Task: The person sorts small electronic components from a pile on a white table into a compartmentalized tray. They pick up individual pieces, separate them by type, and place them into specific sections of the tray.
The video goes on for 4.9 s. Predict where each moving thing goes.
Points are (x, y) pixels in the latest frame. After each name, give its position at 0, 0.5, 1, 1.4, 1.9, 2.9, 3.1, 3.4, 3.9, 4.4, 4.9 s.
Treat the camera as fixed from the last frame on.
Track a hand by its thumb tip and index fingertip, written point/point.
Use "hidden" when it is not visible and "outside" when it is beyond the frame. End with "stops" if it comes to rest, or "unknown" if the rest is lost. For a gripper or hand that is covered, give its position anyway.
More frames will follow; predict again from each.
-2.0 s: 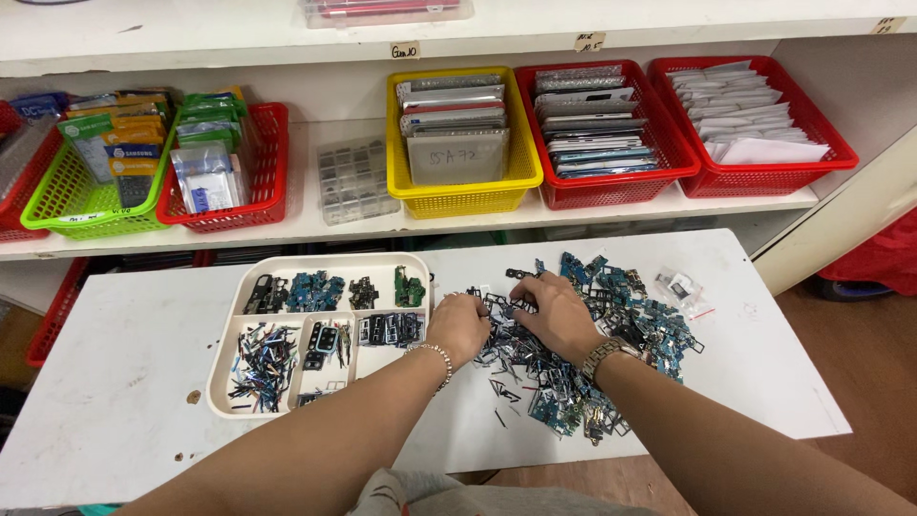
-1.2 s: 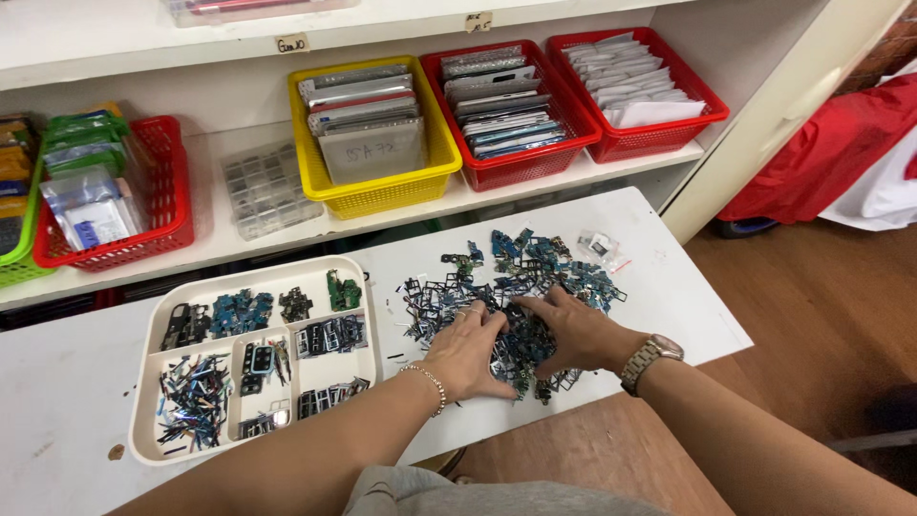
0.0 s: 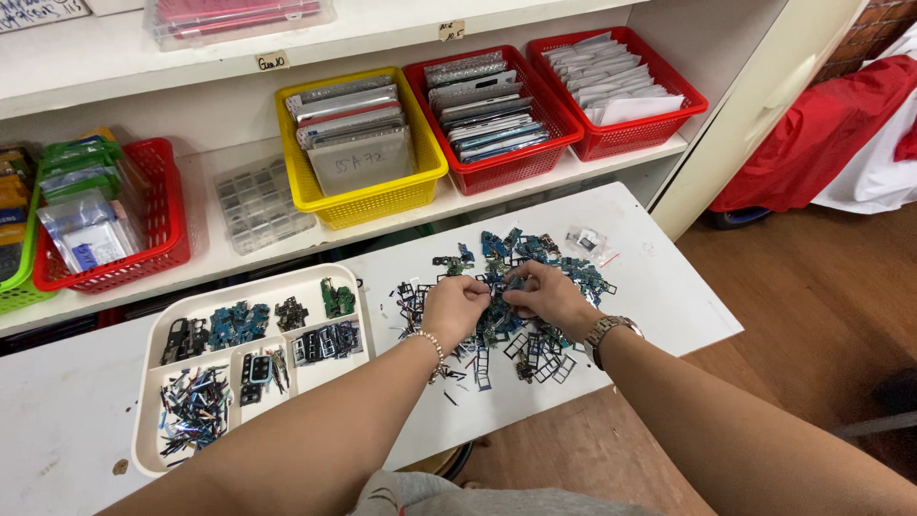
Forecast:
blue circuit board: (504, 285) (485, 282) (341, 278) (271, 304) (260, 316) hidden hidden hidden hidden hidden hidden
small silver SIM tray: hidden hidden hidden hidden hidden hidden hidden hidden (506, 308) (521, 302) (490, 296)
left hand: (488, 298)/(486, 292) (478, 296)/(481, 296) (335, 300)/(340, 300) (225, 326)/(219, 319) (239, 324)/(230, 310) (308, 311)/(305, 301) (372, 324)/(373, 320) (437, 332)/(436, 325) (481, 328)/(475, 317) (480, 304)/(479, 304) (450, 281)/(445, 277)
right hand: (509, 300)/(512, 287) (492, 271)/(487, 267) (344, 289)/(348, 287) (278, 313)/(286, 300) (264, 315)/(269, 304) (319, 293)/(322, 290) (385, 302)/(386, 304) (463, 321)/(463, 326) (500, 338)/(513, 315) (516, 317)/(522, 295) (489, 293)/(490, 294)

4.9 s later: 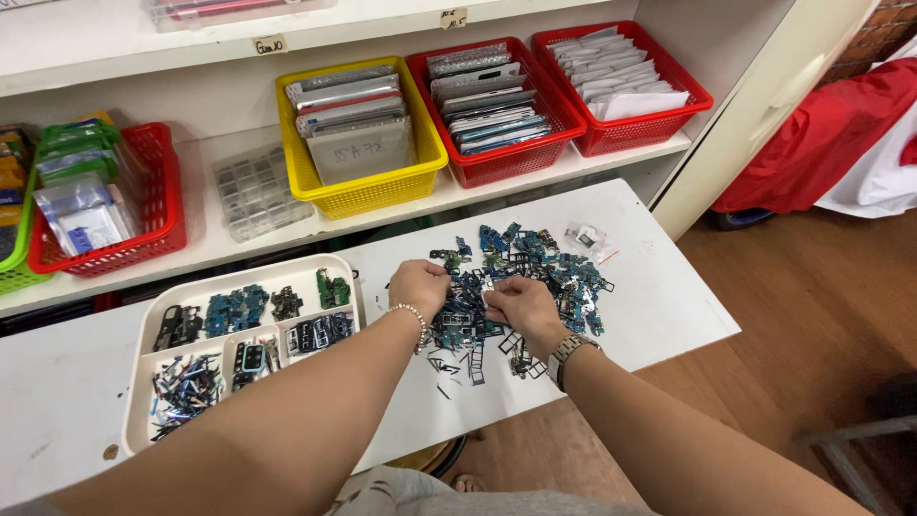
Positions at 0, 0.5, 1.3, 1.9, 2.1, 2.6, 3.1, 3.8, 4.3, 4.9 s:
small silver SIM tray: (489, 297) (491, 280) (479, 266) hidden hidden hidden hidden hidden hidden hidden
green circuit board: hidden hidden hidden (421, 283) (382, 280) (327, 294) hidden hidden hidden hidden
left hand: (447, 280)/(443, 275) (452, 266)/(447, 265) (435, 264)/(419, 244) (411, 285)/(411, 279) (380, 294)/(380, 286) (331, 299)/(324, 296) (383, 290)/(384, 287) (448, 332)/(441, 317) (450, 332)/(452, 322) (448, 320)/(456, 311)
right hand: (487, 294)/(488, 295) (489, 284)/(491, 286) (476, 273)/(478, 275) (426, 283)/(426, 282) (385, 286)/(389, 282) (350, 297)/(356, 298) (423, 294)/(426, 291) (467, 332)/(476, 309) (497, 303)/(495, 307) (497, 308)/(493, 313)

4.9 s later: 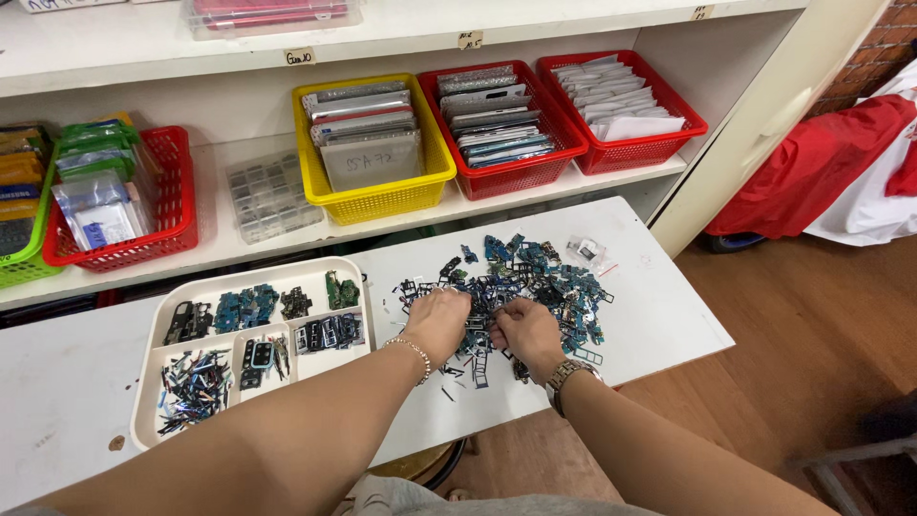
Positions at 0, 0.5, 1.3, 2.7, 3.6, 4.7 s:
dark SIM card tray: hidden (478, 308) (442, 320) (312, 313) hidden hidden
left hand: (451, 323)/(459, 315) (439, 312)/(440, 314) (428, 334)/(428, 326) (314, 339)/(313, 326) (343, 331)/(334, 304) (529, 359)/(528, 346)
right hand: (499, 313)/(494, 318) (483, 311)/(478, 306) (440, 300)/(440, 309) (320, 309)/(320, 306) (370, 313)/(379, 322) (552, 371)/(574, 355)

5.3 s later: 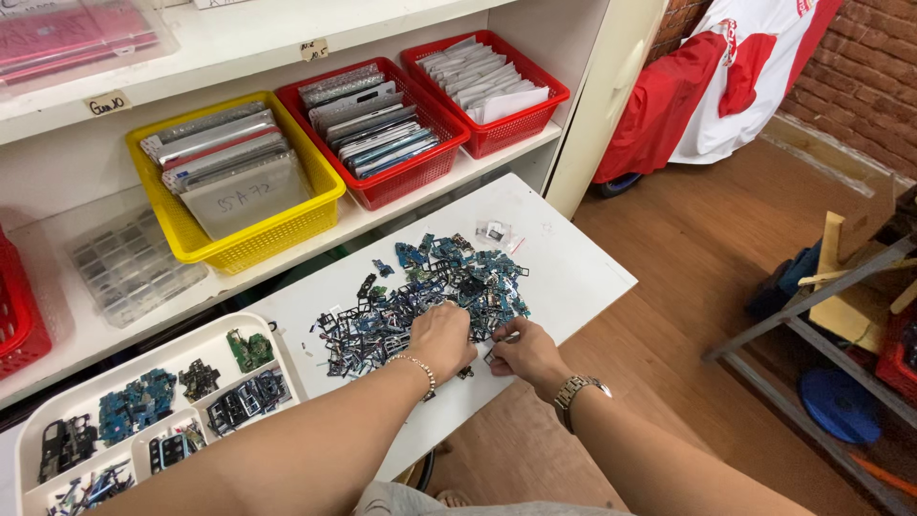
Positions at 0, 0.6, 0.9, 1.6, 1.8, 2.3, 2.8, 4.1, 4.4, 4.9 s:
black SIM card tray: (509, 337) (456, 312) (447, 301) (378, 320) (315, 334) (241, 389) (233, 388) hidden hidden hidden
left hand: (465, 348)/(458, 341) (444, 315)/(444, 317) (421, 317)/(422, 312) (372, 331)/(375, 331) (313, 350)/(316, 348) (203, 435)/(201, 418) (215, 415)/(216, 412) (179, 411)/(183, 408) (180, 416)/(193, 403) (203, 425)/(208, 407)
right hand: (493, 344)/(494, 342) (460, 322)/(459, 318) (455, 303)/(458, 306) (387, 318)/(385, 312) (318, 342)/(324, 337) (248, 399)/(249, 378) (253, 395)/(257, 383) (230, 447)/(253, 444) (233, 412)/(255, 420) (227, 407)/(243, 383)

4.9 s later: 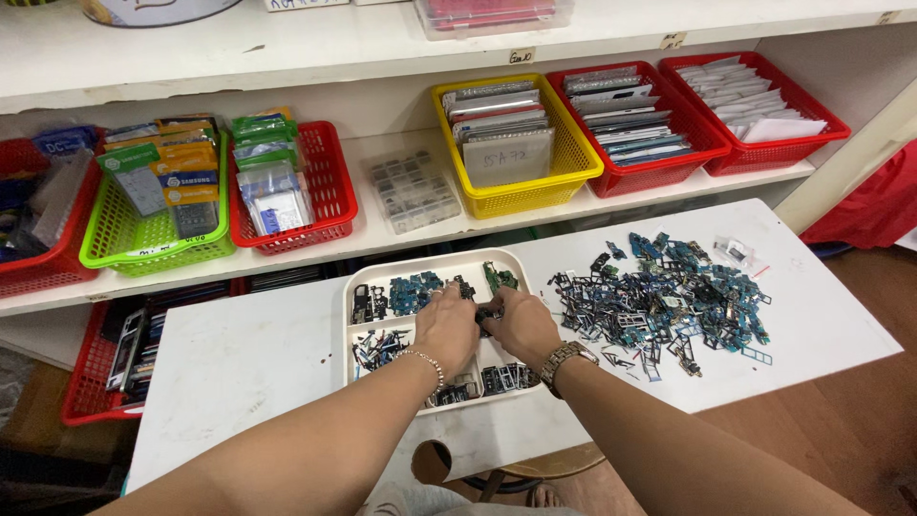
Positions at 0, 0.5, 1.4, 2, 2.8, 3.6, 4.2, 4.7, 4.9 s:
blue circuit board: hidden hidden (719, 288) (713, 279) (709, 279) (675, 245) (531, 253) (450, 280) (434, 284)
left hand: (468, 330)/(468, 318) (584, 299)/(586, 277) (703, 288)/(691, 280) (703, 276)/(700, 274) (668, 276)/(667, 274) (658, 259)/(650, 253) (521, 272)/(519, 271) (396, 303)/(389, 307) (395, 299)/(385, 304)
right hand: (485, 323)/(496, 309) (607, 309)/(607, 310) (729, 301)/(737, 294) (734, 276)/(730, 277) (712, 289)/(721, 277) (692, 251)/(686, 254) (538, 263)/(535, 266) (454, 293)/(459, 279) (436, 296)/(443, 284)

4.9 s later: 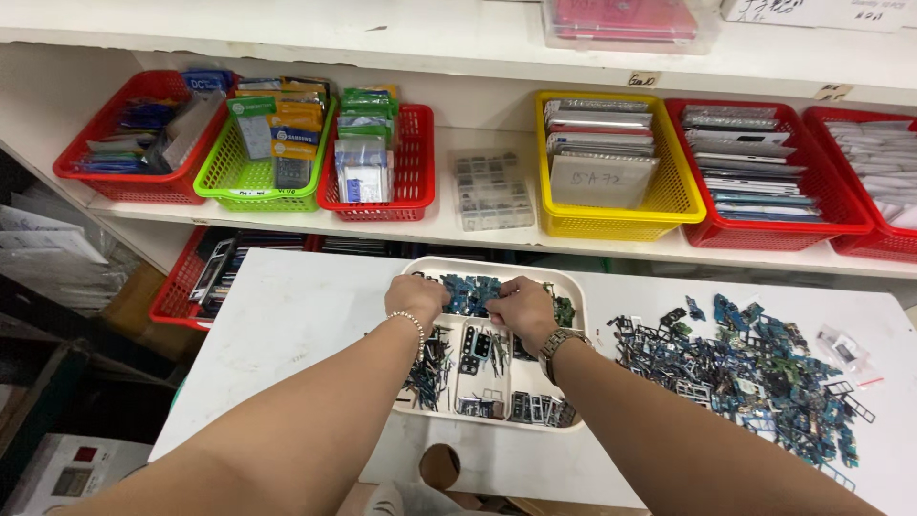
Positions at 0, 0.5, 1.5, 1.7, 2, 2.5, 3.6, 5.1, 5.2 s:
silver SIM card tray: hidden hidden hidden (734, 371) (741, 383) (760, 363) (699, 367) (542, 335) (553, 327)
left hand: (447, 296)/(437, 298) (446, 305)/(434, 294) (633, 330)/(629, 331) (673, 354)/(671, 355) (706, 375)/(708, 373) (682, 355)/(687, 352) (681, 371)/(678, 365) (530, 340)/(536, 335) (546, 325)/(547, 321)
right hand: (488, 305)/(498, 295) (481, 309)/(489, 299) (659, 344)/(651, 346) (731, 382)/(735, 376) (745, 397)/(755, 382) (766, 374)/(770, 368) (720, 374)/(712, 369) (546, 340)/(552, 335) (561, 329)/(568, 326)

